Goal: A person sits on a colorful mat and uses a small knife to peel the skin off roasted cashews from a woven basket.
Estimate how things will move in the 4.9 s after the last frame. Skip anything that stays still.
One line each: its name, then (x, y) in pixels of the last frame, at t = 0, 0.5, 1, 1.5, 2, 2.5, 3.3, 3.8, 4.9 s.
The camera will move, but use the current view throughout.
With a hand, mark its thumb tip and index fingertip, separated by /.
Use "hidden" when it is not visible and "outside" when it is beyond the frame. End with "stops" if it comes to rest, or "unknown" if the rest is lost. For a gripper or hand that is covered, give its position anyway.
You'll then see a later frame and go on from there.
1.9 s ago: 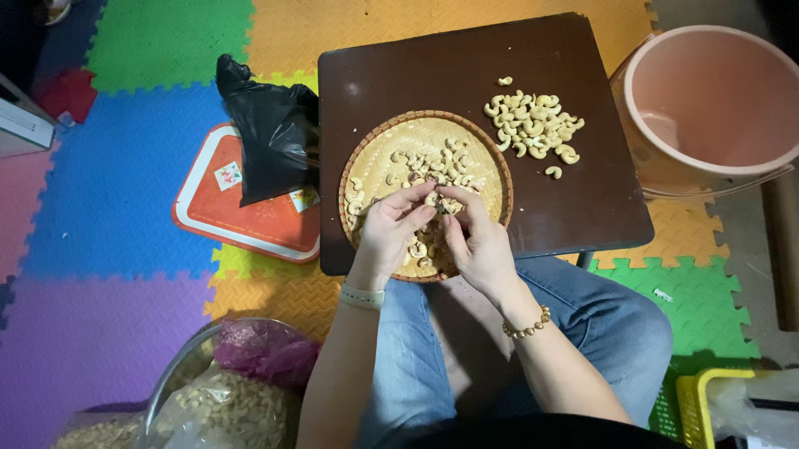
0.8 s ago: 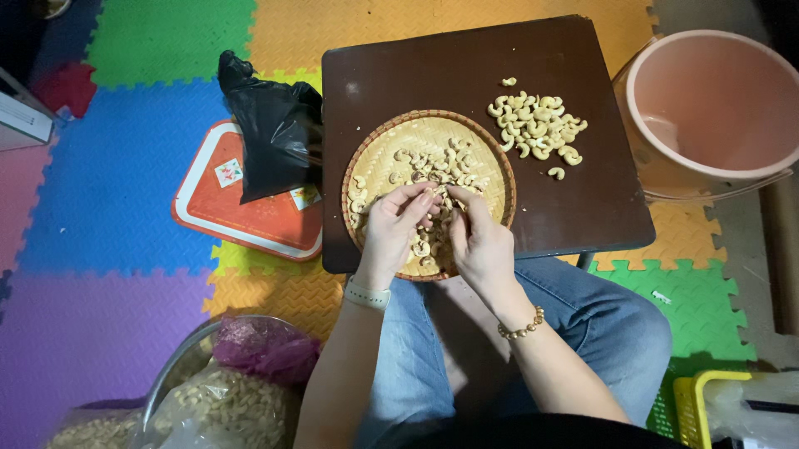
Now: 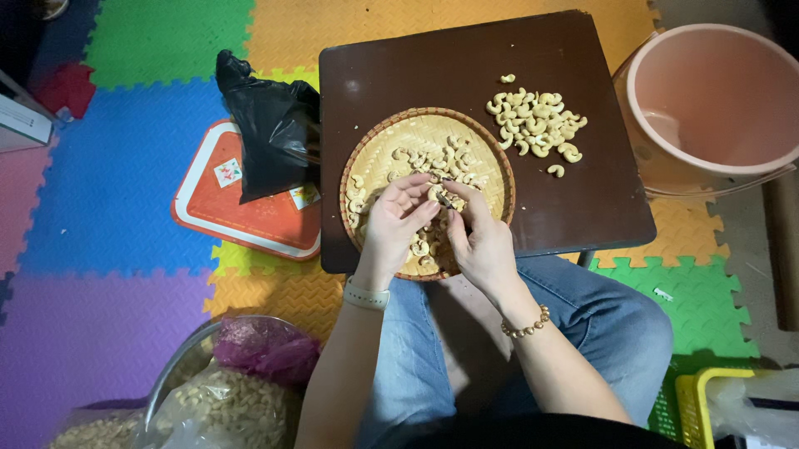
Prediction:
left hand: (438, 208)/(429, 182) (435, 205)/(423, 187) (428, 200)/(428, 193) (431, 202)/(431, 195) (429, 200)/(430, 194) (429, 201)/(431, 192) (431, 204)/(431, 188) (429, 206)/(417, 178) (442, 212)/(436, 199)
right hand: (457, 221)/(447, 190) (458, 220)/(449, 190) (457, 220)/(447, 188) (454, 219)/(445, 184) (455, 221)/(442, 189) (457, 224)/(447, 189) (457, 226)/(443, 201) (456, 228)/(444, 206) (459, 223)/(450, 198)

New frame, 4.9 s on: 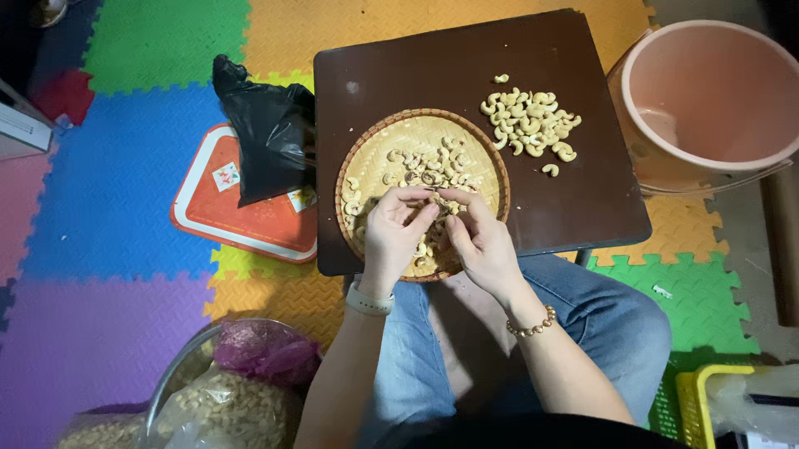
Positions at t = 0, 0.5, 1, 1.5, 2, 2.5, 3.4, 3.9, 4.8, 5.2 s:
small peeling knife: (442, 203) (446, 202) (451, 203) (486, 193) (564, 128) (455, 164) (437, 201) stops
roasted cashew: (434, 200) (435, 198) (439, 206) (471, 189) hidden hidden hidden hidden hidden hidden
left hand: (436, 212)/(430, 200) (442, 212)/(431, 202) (439, 217)/(430, 185) (440, 214)/(434, 187) (392, 194)/(394, 185) (403, 196)/(407, 189) (418, 201)/(418, 190) stops
right hand: (453, 224)/(444, 198) (457, 221)/(446, 195) (451, 213)/(445, 197) (464, 200)/(470, 192) (552, 145)/(567, 129) (445, 188)/(457, 175) (444, 219)/(433, 197) stops

